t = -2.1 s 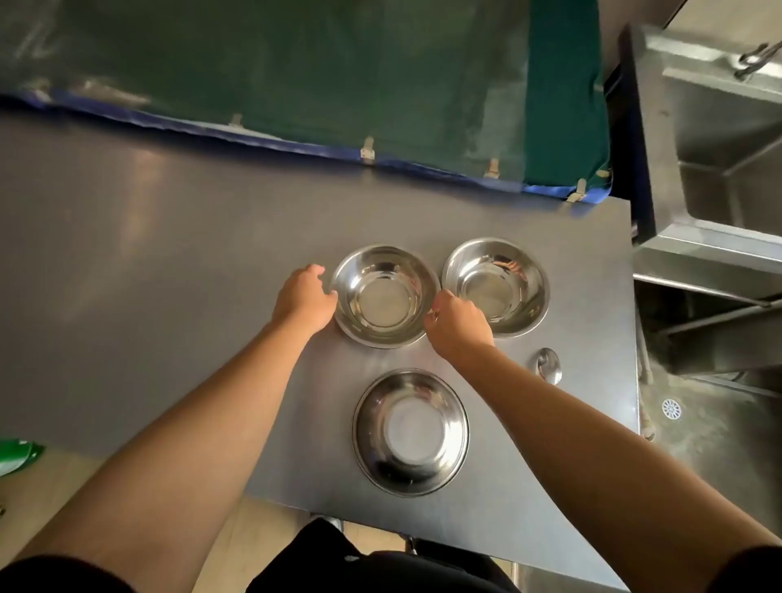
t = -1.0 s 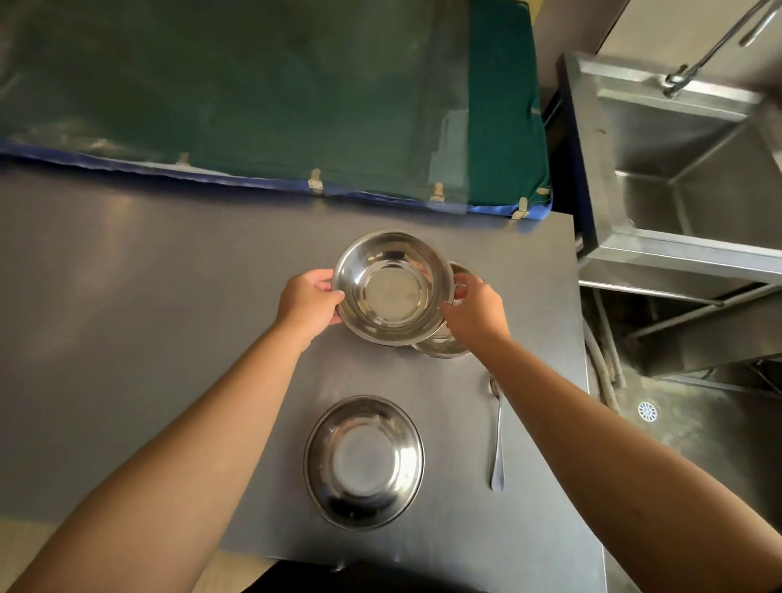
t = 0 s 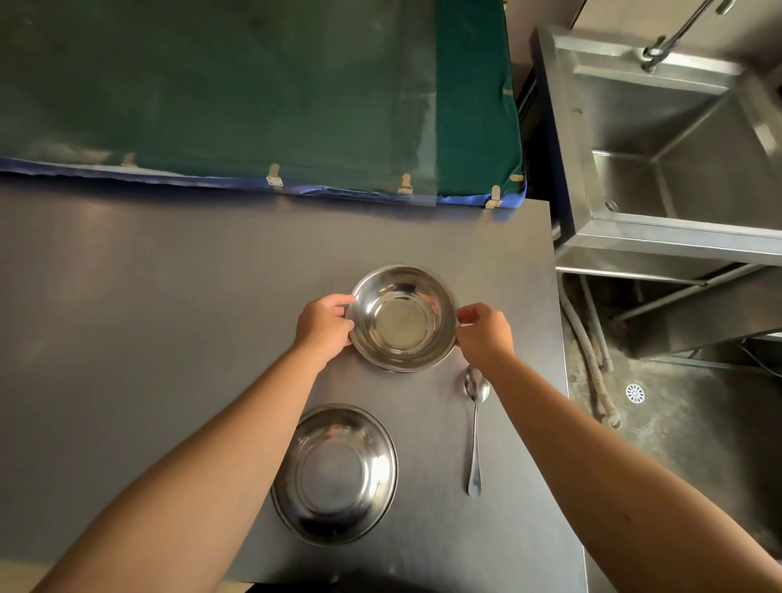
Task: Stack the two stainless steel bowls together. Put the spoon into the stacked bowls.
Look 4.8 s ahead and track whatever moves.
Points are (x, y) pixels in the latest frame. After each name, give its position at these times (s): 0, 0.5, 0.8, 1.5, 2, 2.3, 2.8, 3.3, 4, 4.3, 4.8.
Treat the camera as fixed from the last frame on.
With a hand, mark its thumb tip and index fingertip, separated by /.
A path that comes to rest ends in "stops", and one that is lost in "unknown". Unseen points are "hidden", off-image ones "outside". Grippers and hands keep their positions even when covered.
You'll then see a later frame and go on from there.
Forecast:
stainless steel bowl: (402, 318) (352, 366) (334, 384) (297, 442) (297, 442) (297, 442) (297, 442) (297, 442) hidden hidden hidden
stainless steel bowl: (334, 474) (334, 474) (334, 474) (333, 474) (328, 488) (317, 488) (228, 463) (268, 348) (365, 351) (366, 345) (365, 362)
left hand: (347, 326)/(353, 299) (307, 363)/(305, 335) (304, 364)/(297, 340) (289, 441)/(283, 431) (289, 460)/(284, 468) (268, 451)/(281, 460) (182, 426)/(177, 442) (199, 363)/(204, 332) (302, 368)/(314, 341) (304, 359)/(309, 326) (303, 383)/(319, 352)
right hand: (461, 333)/(458, 317) (423, 367)/(427, 345) (413, 369)/(424, 349) (359, 470)/(396, 466) (347, 491)/(372, 489) (371, 486)/(370, 479) (265, 483)/(253, 490) (315, 386)/(334, 341) (416, 378)/(423, 348) (418, 375)/(423, 347) (417, 389)/(428, 359)

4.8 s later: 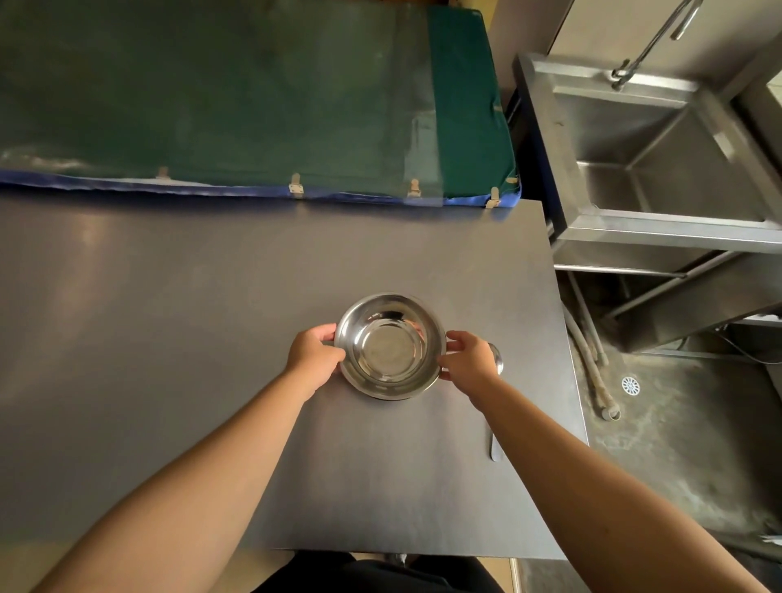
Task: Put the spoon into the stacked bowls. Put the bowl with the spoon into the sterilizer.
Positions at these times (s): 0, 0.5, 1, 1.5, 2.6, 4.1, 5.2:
stainless steel bowl: (390, 345) (405, 366) (406, 368) (405, 366) (405, 366) (404, 363) outside
metal spoon: (496, 440) (496, 440) (501, 405) (498, 406) (410, 384) (410, 397) hidden
left hand: (336, 362)/(350, 334) (352, 380)/(359, 346) (354, 386)/(352, 353) (351, 387)/(341, 357) (336, 398)/(328, 377) (349, 352)/(358, 335) outside
right hand: (440, 364)/(447, 339) (458, 381)/(463, 364) (491, 386)/(501, 375) (495, 397)/(492, 402) (419, 380)/(422, 381) (461, 385)/(455, 375) unknown

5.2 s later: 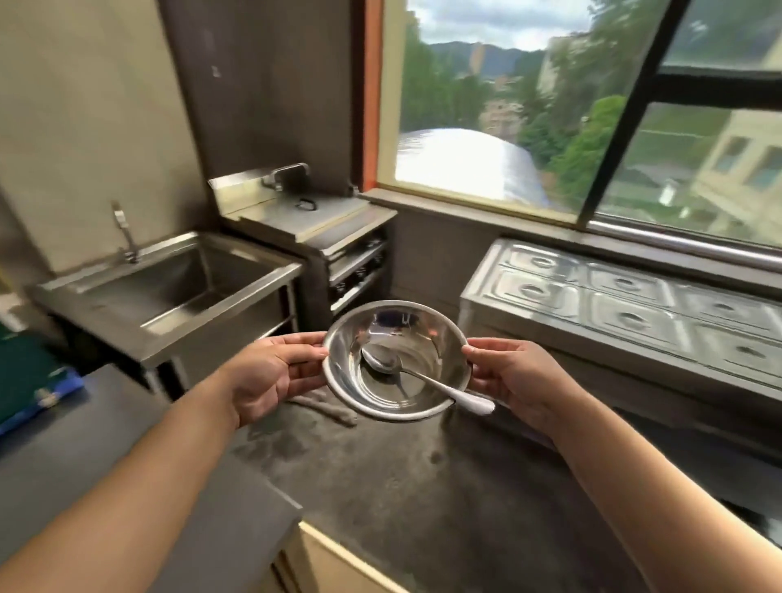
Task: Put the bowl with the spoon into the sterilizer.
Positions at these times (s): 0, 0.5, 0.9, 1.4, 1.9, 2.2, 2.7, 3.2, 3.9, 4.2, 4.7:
stainless steel bowl: (396, 359) (674, 356) outside outside outside outside outside outside outside outside outside
metal spoon: (424, 378) (714, 385) outside outside outside outside outside outside outside outside outside
left hand: (324, 358)/(337, 343) (603, 325)/(614, 318) (768, 307)/outside outside outside outside outside outside outside outside outside
right hand: (461, 358)/(452, 354) (775, 375)/(758, 374) outside outside outside outside outside outside unknown

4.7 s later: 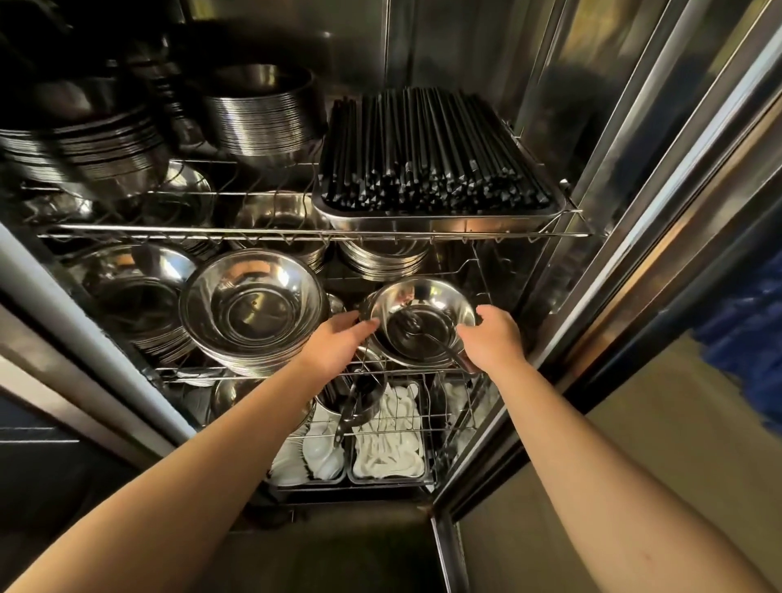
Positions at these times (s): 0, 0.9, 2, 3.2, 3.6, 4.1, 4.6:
metal spoon: (440, 342) (431, 339) (374, 411) (356, 403) hidden hidden hidden
left hand: (378, 320)/(361, 315) (336, 426)/(315, 359) (326, 427)/(314, 363) (324, 427)/(315, 362) (330, 420)/(315, 361) (390, 366)/(368, 331) (420, 374)/(375, 309)
right hand: (464, 324)/(474, 314) (437, 338)/(447, 342) (389, 420)/(388, 439) (361, 406)/(370, 411) (391, 401)/(398, 410) (433, 355)/(452, 324) (435, 376)/(461, 310)

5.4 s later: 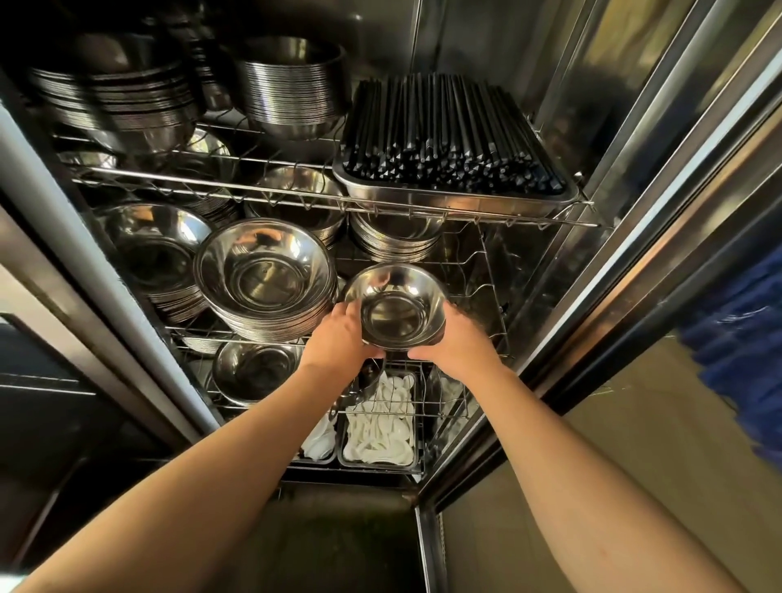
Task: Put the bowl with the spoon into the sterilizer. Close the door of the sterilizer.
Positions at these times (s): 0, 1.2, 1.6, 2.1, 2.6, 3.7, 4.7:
stainless steel bowl: (395, 306) (391, 305) (343, 316) stops
glass sterilizer door with metal handle: (684, 391) (684, 391) (684, 391) (684, 391) (684, 391) outside (386, 345)
left hand: (384, 353)/(356, 299) (389, 347)/(357, 303) (365, 356)/(353, 333) (555, 495)/(561, 425) unknown
right hand: (405, 354)/(431, 308) (391, 355)/(424, 291) (411, 349)/(429, 313) outside unknown

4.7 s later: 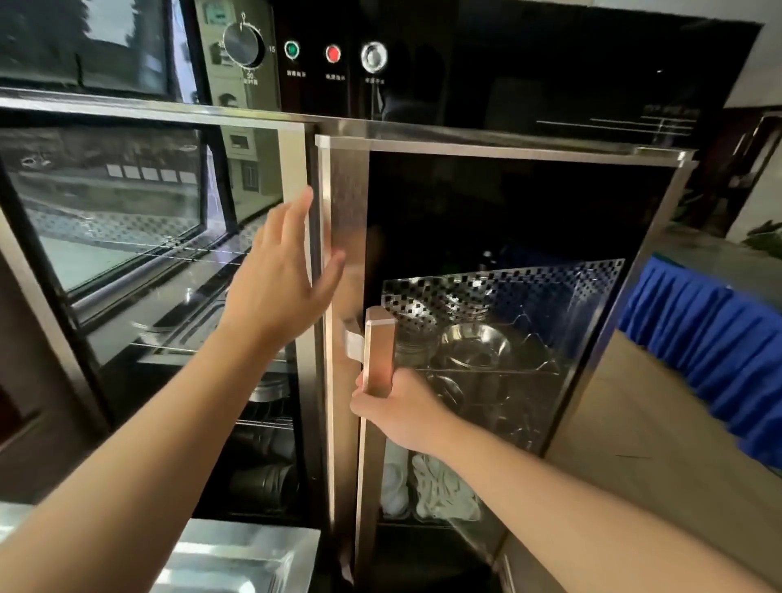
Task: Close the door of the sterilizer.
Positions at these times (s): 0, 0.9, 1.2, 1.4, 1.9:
glass sterilizer door with metal handle: (483, 361) (482, 352) (476, 349) (473, 345) (470, 343)
left hand: (343, 251)/(307, 189) (322, 283)/(288, 249) (307, 284)/(283, 251) stops
right hand: (353, 403)/(364, 411) (317, 323)/(326, 316) (323, 317)/(327, 323) (324, 316)/(325, 306) (325, 314)/(328, 308)

